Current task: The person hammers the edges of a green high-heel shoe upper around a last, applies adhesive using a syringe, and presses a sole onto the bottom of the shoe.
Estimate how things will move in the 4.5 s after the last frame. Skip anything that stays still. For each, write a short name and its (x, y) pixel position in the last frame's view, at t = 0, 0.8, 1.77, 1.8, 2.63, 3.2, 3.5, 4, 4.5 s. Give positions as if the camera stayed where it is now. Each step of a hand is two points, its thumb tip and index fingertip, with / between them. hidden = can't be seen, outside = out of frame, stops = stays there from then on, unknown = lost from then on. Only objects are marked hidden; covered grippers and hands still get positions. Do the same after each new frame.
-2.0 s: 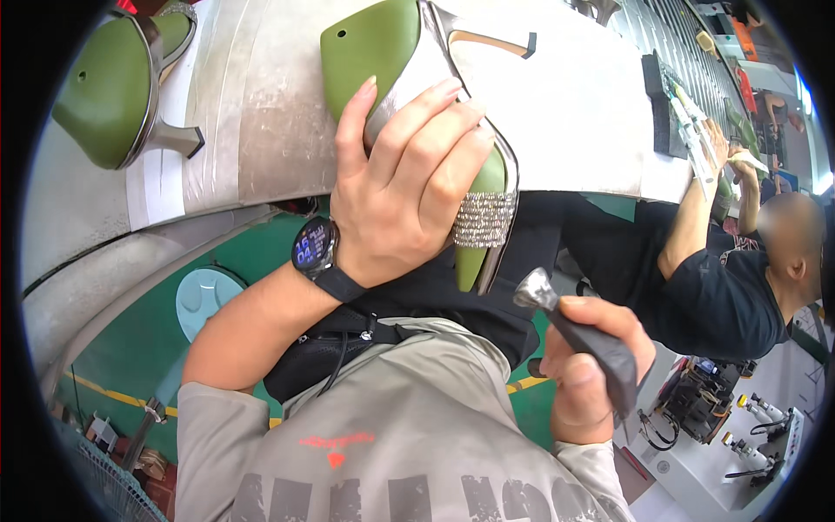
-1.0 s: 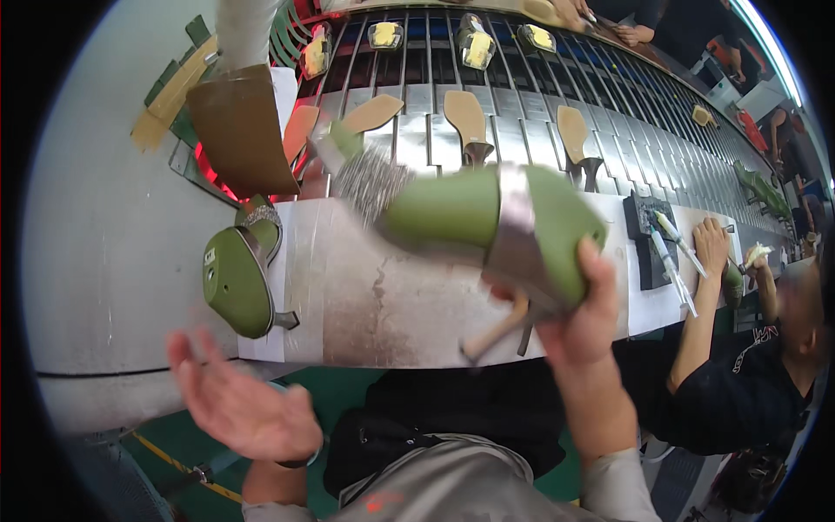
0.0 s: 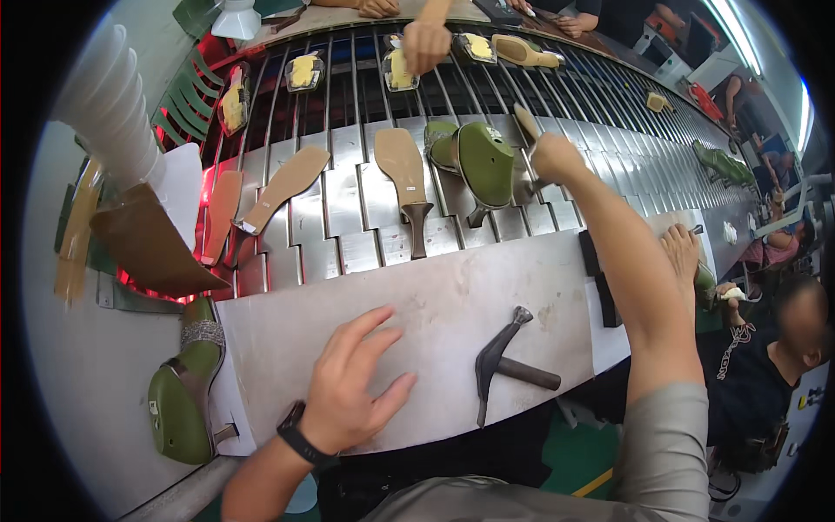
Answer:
green lasted shoe upper with silver straps: (476, 48) (457, 45) (251, 344) (256, 354) (307, 352) (289, 378) (287, 381) (285, 420) (321, 446)
tan sole with metallic high heel: (530, 133) (471, 38) (421, 351) (426, 357) (398, 325) (452, 367) (445, 410) (456, 395) (372, 426)
left hand: (396, 372)/(385, 326) (420, 344)/(417, 307) (221, 350)/(235, 298) (219, 335)/(242, 288) (231, 327)/(283, 283) (227, 333)/(281, 290) (236, 363)/(281, 294) (249, 446)/(244, 330) (309, 503)/(274, 410)
right hand: (535, 152)/(539, 151) (472, 62)/(488, 43) (414, 331)/(400, 331) (424, 329)/(410, 331) (407, 328)/(411, 364) (475, 444)/(476, 427) (466, 446)/(443, 427) (443, 423)/(424, 405) (382, 484)/(338, 388)

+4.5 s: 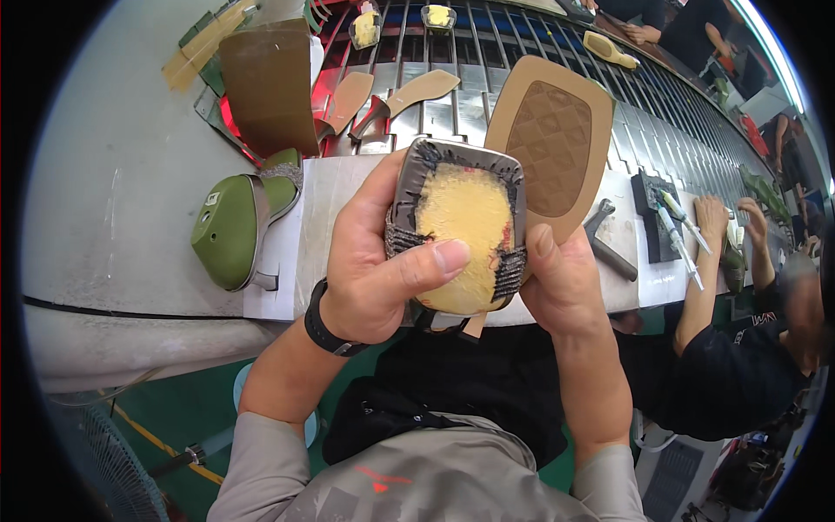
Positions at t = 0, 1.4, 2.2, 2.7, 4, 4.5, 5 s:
green lasted shoe upper with silver straps: (457, 232) (433, 224) (429, 232) (434, 239) (418, 294) (383, 285) (436, 236)
tan sole with metallic high heel: (541, 170) (479, 316) (478, 319) (524, 239) (440, 362) (370, 340) (423, 295)
left hand: (460, 244)/(453, 151) (364, 224)/(474, 188) (391, 244)/(479, 202) (441, 131)/(507, 109) (373, 312)/(412, 284) (357, 274)/(310, 239) (394, 290)/(378, 266)
right hand: (542, 225)/(494, 173) (482, 333)/(444, 334) (484, 325)/(446, 329) (549, 214)/(496, 224) (457, 375)/(468, 383) (395, 368)/(407, 354) (456, 297)/(469, 286)

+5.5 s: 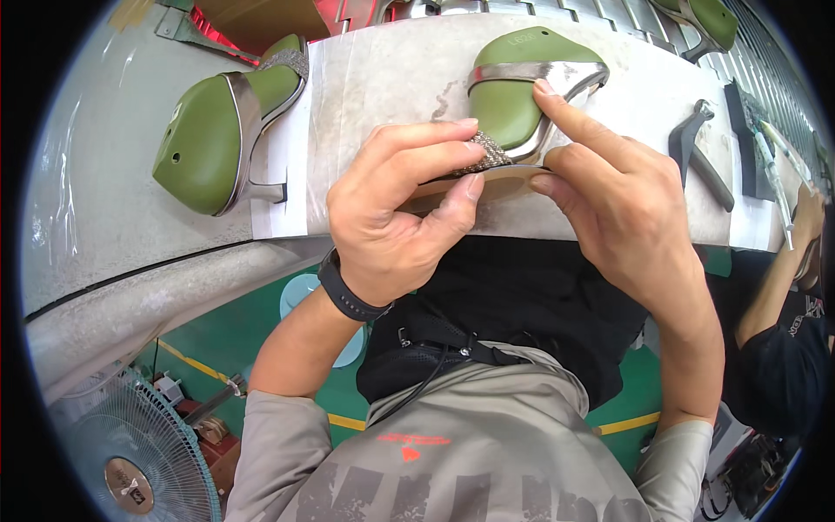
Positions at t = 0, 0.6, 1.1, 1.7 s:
green lasted shoe upper with silver straps: (515, 111) (519, 104) (552, 103) (485, 170)
tan sole with metallic high heel: (502, 179) (521, 177) (527, 172) (531, 209)
left hand: (464, 176)/(471, 142) (484, 170)/(494, 143) (550, 116)/(524, 81) (513, 122)/(533, 80)
right hand: (549, 179)/(570, 170) (557, 173)/(579, 157) (595, 156)/(610, 141) (565, 228)/(598, 134)

